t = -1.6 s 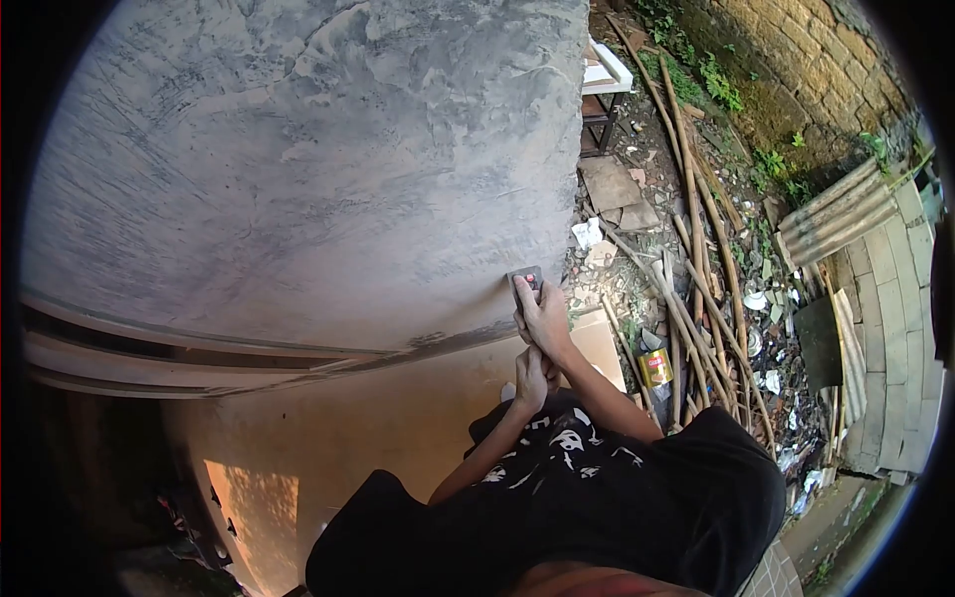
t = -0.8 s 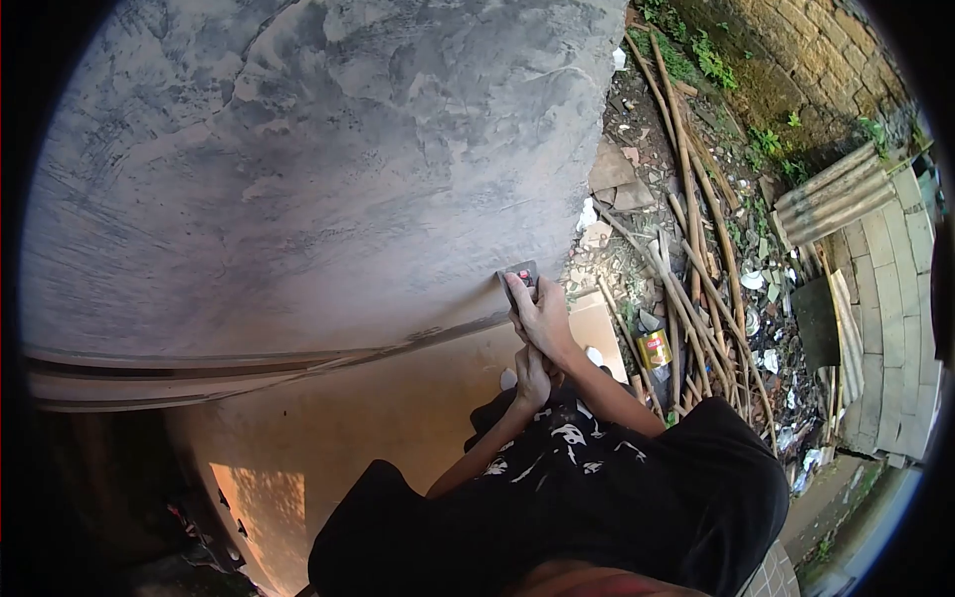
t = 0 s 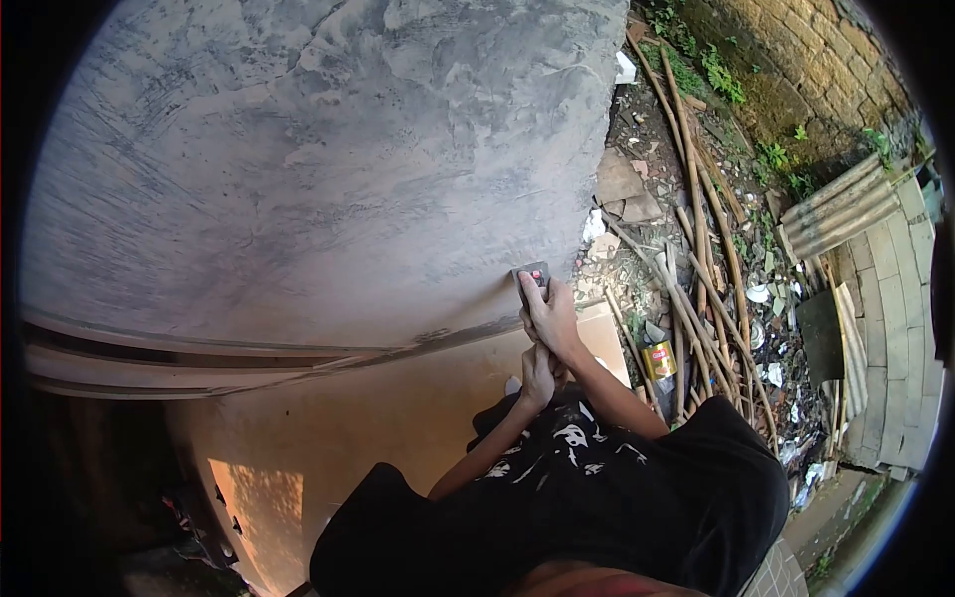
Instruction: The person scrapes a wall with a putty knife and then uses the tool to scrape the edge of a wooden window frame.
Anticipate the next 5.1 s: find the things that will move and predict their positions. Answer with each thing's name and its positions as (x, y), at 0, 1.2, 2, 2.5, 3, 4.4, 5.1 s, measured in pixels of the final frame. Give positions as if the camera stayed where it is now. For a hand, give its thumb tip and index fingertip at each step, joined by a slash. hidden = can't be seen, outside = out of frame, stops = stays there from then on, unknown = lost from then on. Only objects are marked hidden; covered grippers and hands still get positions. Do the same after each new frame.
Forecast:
right hand: (524, 274)/(532, 301) (523, 270)/(531, 297) (517, 275)/(523, 300) (515, 276)/(521, 302) (513, 278)/(521, 303) (501, 278)/(511, 305) (513, 267)/(515, 278)

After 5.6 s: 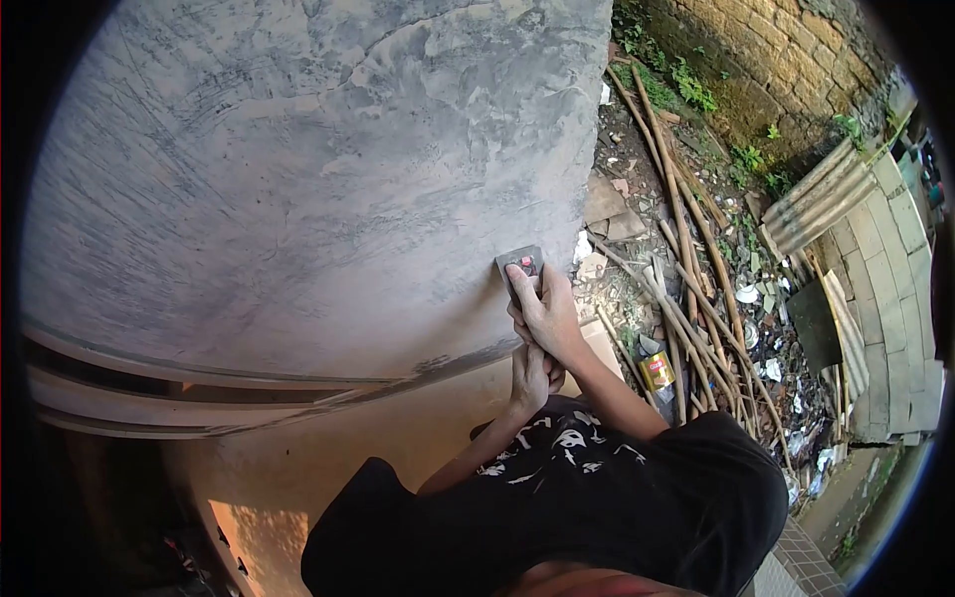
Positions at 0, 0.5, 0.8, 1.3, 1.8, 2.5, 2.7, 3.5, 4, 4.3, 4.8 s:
putty knife with red and black handle: (537, 310) (538, 319) (538, 320) (537, 326) (590, 280) (603, 267) (602, 271) (532, 368) (526, 341) (526, 336) (526, 332)
left hand: (527, 332)/(543, 366) (532, 339)/(550, 359) (531, 340)/(552, 365) (528, 346)/(551, 375) (573, 309)/(598, 332) (597, 297)/(624, 313) (598, 298)/(623, 325) (538, 377)/(548, 400) (522, 352)/(539, 377) stops
right hand: (513, 268)/(521, 289) (515, 277)/(522, 297) (515, 276)/(520, 296) (524, 290)/(527, 311) (582, 226)/(576, 233) (584, 202)/(583, 234) (585, 204)/(584, 236) (518, 334)/(513, 333) (507, 303)/(510, 321) stops

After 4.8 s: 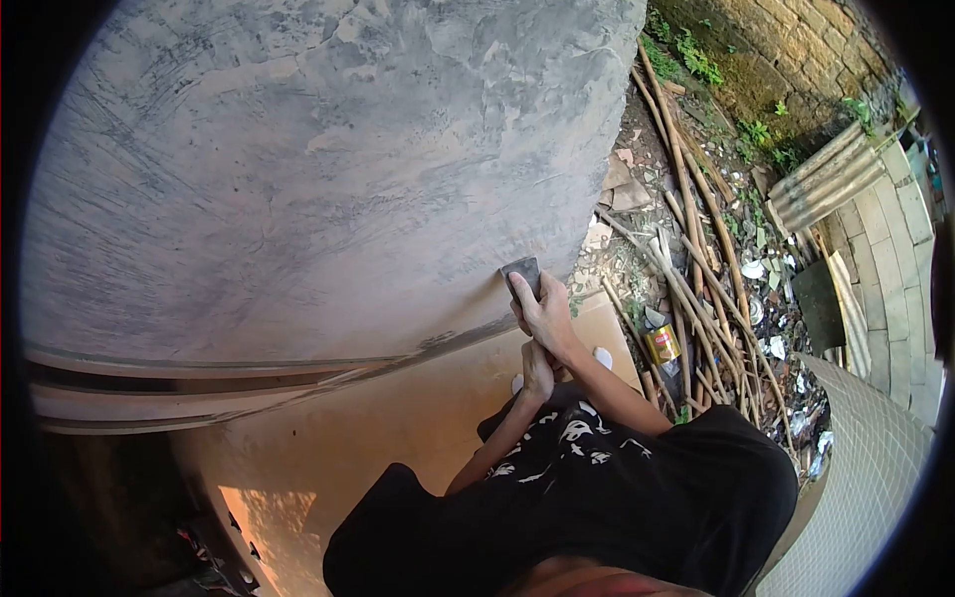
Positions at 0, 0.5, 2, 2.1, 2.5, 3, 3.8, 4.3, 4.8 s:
putty knife with red and black handle: (537, 310) (538, 312) (535, 316) (535, 316) (536, 317) (537, 315) (532, 322) (523, 322) (498, 306)
left hand: (529, 333)/(551, 351) (530, 333)/(549, 353) (525, 336)/(546, 358) (525, 333)/(546, 355) (529, 333)/(546, 359) (530, 330)/(546, 353) (516, 336)/(548, 365) (512, 352)/(542, 324) (507, 332)/(529, 308)

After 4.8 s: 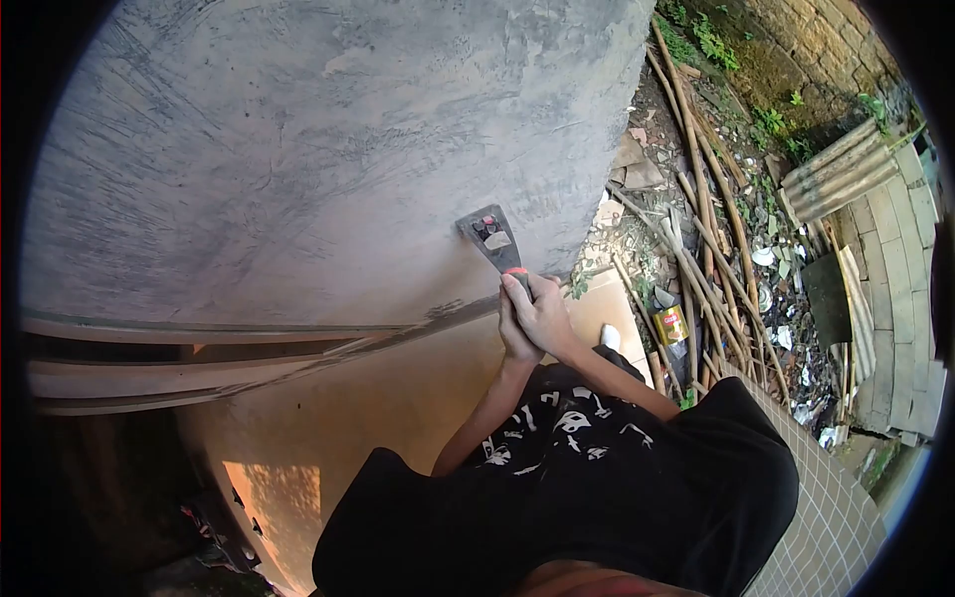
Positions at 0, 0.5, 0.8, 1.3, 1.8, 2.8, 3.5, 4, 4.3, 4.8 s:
putty knife with red and black handle: (510, 267) (521, 292) (519, 295) (497, 284) (500, 277) (507, 273) (515, 278) (523, 263) stops
left hand: (519, 294)/(542, 270) (512, 317)/(532, 303) (486, 316)/(516, 317) (476, 243)/(526, 259) (484, 230)/(534, 243) (485, 225)/(527, 251) (493, 223)/(535, 250) (494, 213)/(540, 239) (493, 212)/(540, 238) (494, 205)/(541, 231)
right hand: (516, 278)/(515, 292) (521, 301)/(523, 330) (519, 306)/(511, 333) (502, 286)/(494, 307) (500, 253)/(491, 274) (505, 250)/(500, 276) (507, 249)/(507, 267) (519, 241)/(518, 261) (517, 242)/(519, 265) (516, 235)/(515, 256)

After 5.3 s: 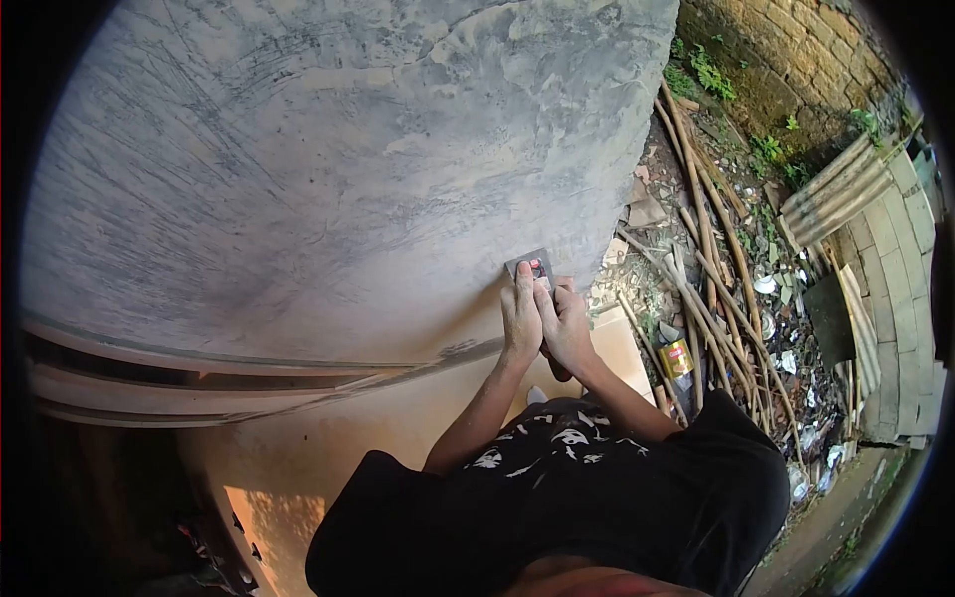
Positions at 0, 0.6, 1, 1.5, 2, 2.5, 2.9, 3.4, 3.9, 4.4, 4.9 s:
putty knife with red and black handle: (543, 310) (560, 300) (587, 287) (584, 286) (579, 278) (528, 297) (517, 326) (510, 332) (499, 331) (500, 336) (490, 351)
left hand: (514, 262)/(549, 281) (511, 266)/(561, 269) (539, 264)/(578, 270) (538, 261)/(563, 263) (527, 260)/(551, 258) (483, 280)/(510, 279) (507, 343)/(538, 332) (497, 336)/(524, 341) (491, 340)/(520, 345) (491, 340)/(516, 346) (487, 354)/(509, 362)
right hand: (535, 283)/(537, 299) (570, 350)/(568, 332) (619, 325)/(615, 287) (616, 323)/(611, 279) (612, 312)/(602, 270) (552, 327)/(549, 313) (525, 344)/(518, 358) (507, 345)/(501, 350) (501, 347)/(497, 353) (506, 348)/(502, 369) (499, 332)/(508, 326)

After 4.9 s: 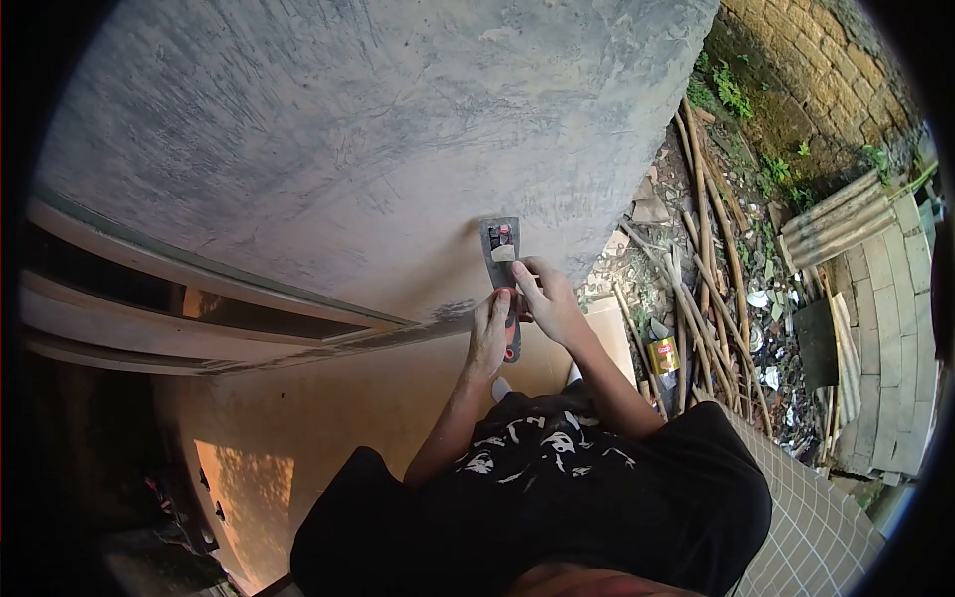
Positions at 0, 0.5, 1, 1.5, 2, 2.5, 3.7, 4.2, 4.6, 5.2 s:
putty knife with red and black handle: (506, 287) (512, 280) (511, 270) (514, 274) (502, 259) (508, 270) (537, 258) (501, 280) (482, 300) (393, 344)
left hand: (503, 288)/(522, 302) (504, 302)/(516, 330) (500, 293)/(513, 320) (506, 294)/(517, 322) (494, 286)/(505, 316) (502, 288)/(515, 316) (530, 284)/(531, 316) (503, 299)/(510, 328) (480, 311)/(490, 347) (384, 353)/(416, 396)
right hand: (520, 266)/(526, 265) (499, 229)/(497, 240) (497, 217)/(493, 241) (501, 217)/(496, 241) (485, 207)/(483, 232) (493, 212)/(491, 238) (526, 215)/(530, 236) (491, 242)/(493, 263) (465, 254)/(472, 272) (395, 370)/(397, 350)

